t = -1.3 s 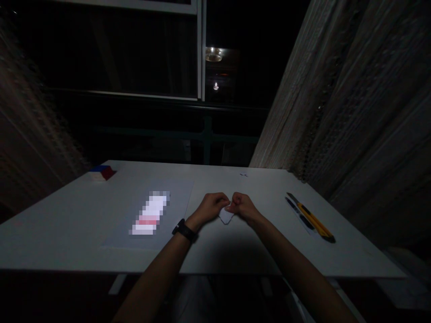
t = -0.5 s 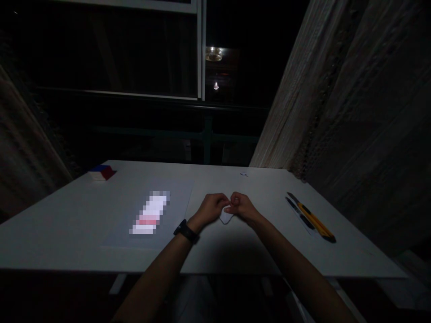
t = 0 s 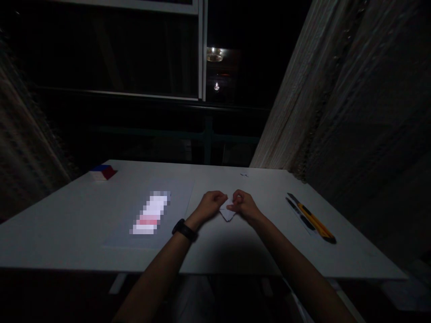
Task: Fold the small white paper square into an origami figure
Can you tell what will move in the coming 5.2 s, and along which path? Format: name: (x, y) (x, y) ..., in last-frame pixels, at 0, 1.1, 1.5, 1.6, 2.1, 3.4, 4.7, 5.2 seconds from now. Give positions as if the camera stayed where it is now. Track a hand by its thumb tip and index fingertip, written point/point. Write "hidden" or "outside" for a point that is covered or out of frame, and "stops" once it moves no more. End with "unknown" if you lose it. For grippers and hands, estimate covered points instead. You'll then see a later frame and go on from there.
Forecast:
right hand: (227, 208)/(236, 202) (227, 202)/(231, 203) (225, 205)/(230, 203) (225, 205)/(231, 199) (225, 209)/(230, 199) (226, 204)/(230, 199) (228, 199)/(231, 201) (229, 199)/(232, 201)

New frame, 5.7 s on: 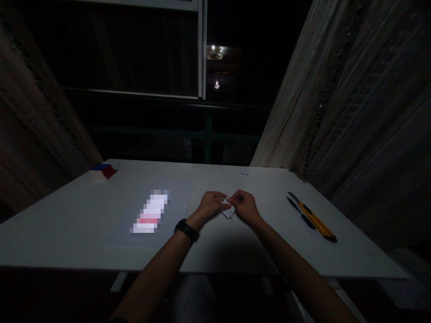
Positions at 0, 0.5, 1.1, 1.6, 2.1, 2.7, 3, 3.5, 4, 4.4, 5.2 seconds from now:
small white folded paper: (228, 209) (228, 209) (227, 210) (227, 211) (225, 206) (227, 199) (226, 200) (227, 198) (227, 198) (225, 198) (225, 204)
right hand: (228, 199)/(233, 202) (228, 199)/(233, 195) (227, 202)/(232, 199) (227, 202)/(233, 196) (226, 200)/(230, 195) (231, 194)/(230, 191) (229, 196)/(231, 192) (230, 195)/(231, 190) (231, 197)/(234, 191) (229, 201)/(232, 192) (232, 207)/(228, 195)

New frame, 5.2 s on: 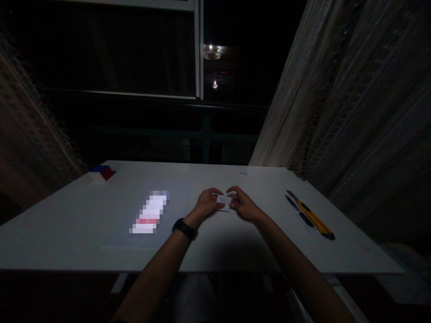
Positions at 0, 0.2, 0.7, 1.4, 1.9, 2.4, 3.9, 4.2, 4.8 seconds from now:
small white folded paper: (224, 203) (224, 203) (224, 204) (224, 206) (223, 204) (224, 204) (221, 193) stops
left hand: (225, 207)/(223, 195) (225, 202)/(223, 195) (226, 200)/(223, 196) (226, 201)/(223, 196) (227, 208)/(224, 195) (227, 209)/(225, 196) (225, 192)/(220, 186) stops
right hand: (231, 206)/(227, 194) (230, 206)/(228, 194) (227, 206)/(227, 195) (227, 206)/(230, 196) (230, 207)/(233, 197) (229, 206)/(229, 195) (224, 201)/(227, 203) (223, 204)/(227, 206) (227, 199)/(232, 190)

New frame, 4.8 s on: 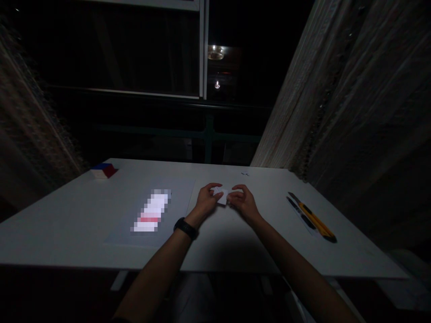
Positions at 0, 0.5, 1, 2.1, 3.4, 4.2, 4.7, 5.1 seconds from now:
small white folded paper: (222, 196) (228, 192) (228, 190) (226, 190) (226, 193) (229, 202) stops
left hand: (225, 195)/(222, 186) (232, 200)/(225, 188) (230, 198)/(223, 185) (223, 188)/(221, 197) (222, 188)/(219, 198) (225, 197)/(224, 204) stops
right hand: (229, 199)/(233, 190) (236, 192)/(237, 191) (235, 193)/(236, 190) (228, 201)/(226, 193) (229, 199)/(227, 193) (229, 209)/(227, 203) stops

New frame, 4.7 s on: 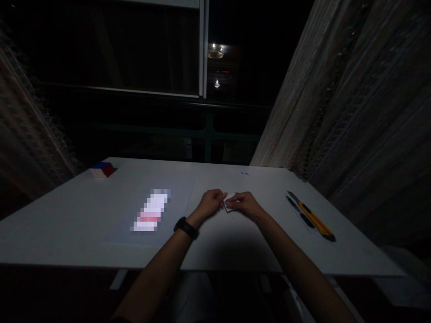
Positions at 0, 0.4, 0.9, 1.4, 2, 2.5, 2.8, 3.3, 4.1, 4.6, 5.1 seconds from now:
small white folded paper: (229, 204) (228, 204) (229, 203) (229, 201) (229, 202) (230, 202) (231, 202) (231, 200) (230, 200) (230, 200) (232, 195)
right hand: (228, 207)/(226, 201) (228, 209)/(224, 204) (227, 212)/(225, 208) (226, 211)/(227, 208) (228, 203)/(228, 201) (227, 201)/(229, 201) (228, 200)/(229, 199) (227, 202)/(230, 197) (229, 198)/(230, 197) (228, 199)/(229, 197) (228, 201)/(229, 187)

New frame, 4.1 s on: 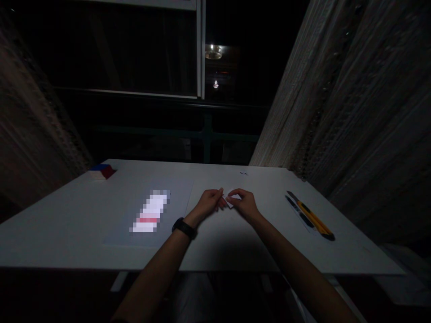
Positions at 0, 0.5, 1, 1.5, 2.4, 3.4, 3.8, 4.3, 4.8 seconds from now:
left hand: (224, 188)/(227, 203) (226, 194)/(224, 203) (224, 193)/(224, 200) (226, 195)/(226, 201) stops
right hand: (227, 199)/(229, 197) (227, 199)/(228, 197) (227, 201)/(228, 188) (228, 200)/(229, 187) (226, 205)/(226, 188) (227, 204)/(226, 191) (226, 206)/(227, 195) stops

